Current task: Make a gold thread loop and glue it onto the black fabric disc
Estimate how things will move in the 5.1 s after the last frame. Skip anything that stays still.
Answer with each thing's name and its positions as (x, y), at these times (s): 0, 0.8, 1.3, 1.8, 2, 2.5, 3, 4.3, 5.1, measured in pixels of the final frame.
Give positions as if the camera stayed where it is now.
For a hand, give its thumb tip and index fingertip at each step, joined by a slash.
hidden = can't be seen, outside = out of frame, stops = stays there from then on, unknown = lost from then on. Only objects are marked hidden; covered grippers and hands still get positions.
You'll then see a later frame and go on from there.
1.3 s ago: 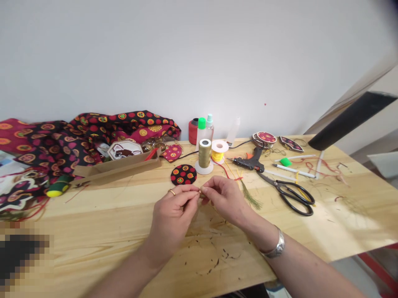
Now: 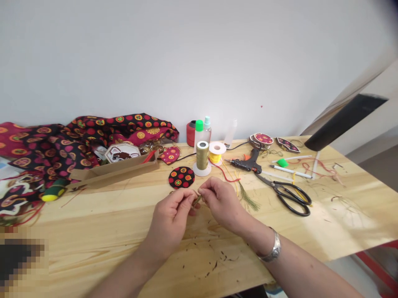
gold thread loop: (197, 200) (202, 201) (198, 204) (194, 200) (197, 206) (194, 196) (198, 190) (202, 192) (198, 194)
left hand: (194, 196)/(198, 202) (189, 189)/(193, 183) (198, 195)/(197, 193) (195, 191)/(193, 197) (197, 193)/(194, 202) (184, 182)/(189, 183) (197, 195)/(196, 185) (201, 198)/(203, 199) (196, 194)/(197, 192)
right hand: (203, 190)/(202, 196) (205, 184)/(206, 191) (201, 187)/(203, 194) (201, 189)/(201, 194) (202, 191)/(203, 197) (205, 186)/(205, 192) (202, 185)/(203, 192) (207, 178)/(203, 183) (198, 192)/(201, 201)

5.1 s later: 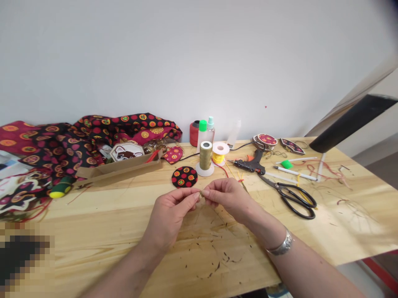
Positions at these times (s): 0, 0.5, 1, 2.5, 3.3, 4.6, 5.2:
gold thread loop: (201, 194) (202, 196) (199, 194) (200, 193) (201, 184) (201, 191) (200, 190)
right hand: (201, 191)/(205, 200) (202, 195)/(205, 203) (206, 194)/(200, 190) (204, 192)/(204, 196) (214, 178)/(208, 177) (203, 192)/(205, 196) (206, 185)/(205, 189)

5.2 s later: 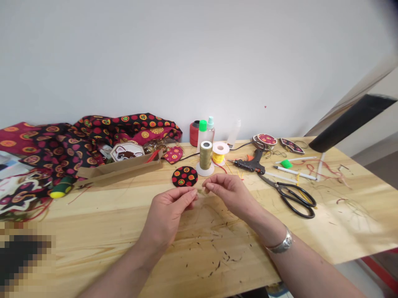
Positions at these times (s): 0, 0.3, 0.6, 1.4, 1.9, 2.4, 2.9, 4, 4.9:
gold thread loop: (200, 190) (198, 189) (198, 190) (201, 197) (205, 199) (204, 199) (197, 194) (200, 199) (201, 195)
left hand: (198, 191)/(198, 191) (195, 188)/(195, 189) (195, 188)/(195, 190) (200, 195)/(201, 197) (206, 205)/(206, 207) (204, 205)/(204, 208) (195, 191)/(195, 194) (200, 199)/(205, 199) (199, 197)/(202, 198)
right hand: (206, 185)/(205, 189) (207, 188)/(203, 191) (203, 198)/(200, 192) (207, 191)/(207, 197) (206, 186)/(204, 191) (203, 195)/(208, 199) (201, 197)/(202, 191) (204, 196)/(202, 198) (203, 192)/(202, 195)

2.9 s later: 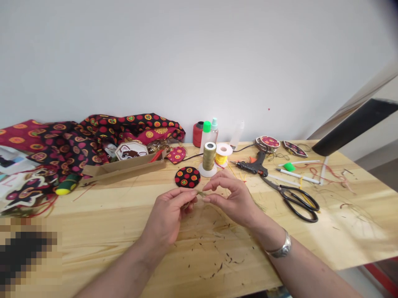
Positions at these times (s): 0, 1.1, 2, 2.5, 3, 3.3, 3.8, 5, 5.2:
left hand: (198, 191)/(198, 194) (204, 199)/(208, 199) (203, 198)/(206, 198) (202, 196)/(204, 193) (202, 195)/(204, 193) (201, 195)/(202, 192) (198, 197)/(203, 190) (197, 189)/(198, 189) (198, 188)/(198, 188)
right hand: (205, 197)/(206, 191) (208, 196)/(206, 199) (206, 193)/(206, 195) (211, 194)/(204, 197) (209, 191)/(205, 197) stops

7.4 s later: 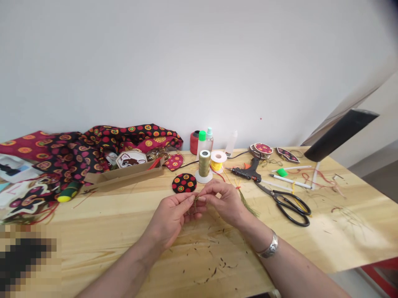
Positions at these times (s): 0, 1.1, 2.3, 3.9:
left hand: (198, 195)/(202, 193) (197, 198)/(198, 198) (199, 205)/(200, 194) (197, 198)/(197, 208)
right hand: (200, 197)/(199, 198) (201, 197)/(200, 200) (203, 193)/(201, 200) (213, 184)/(208, 187)

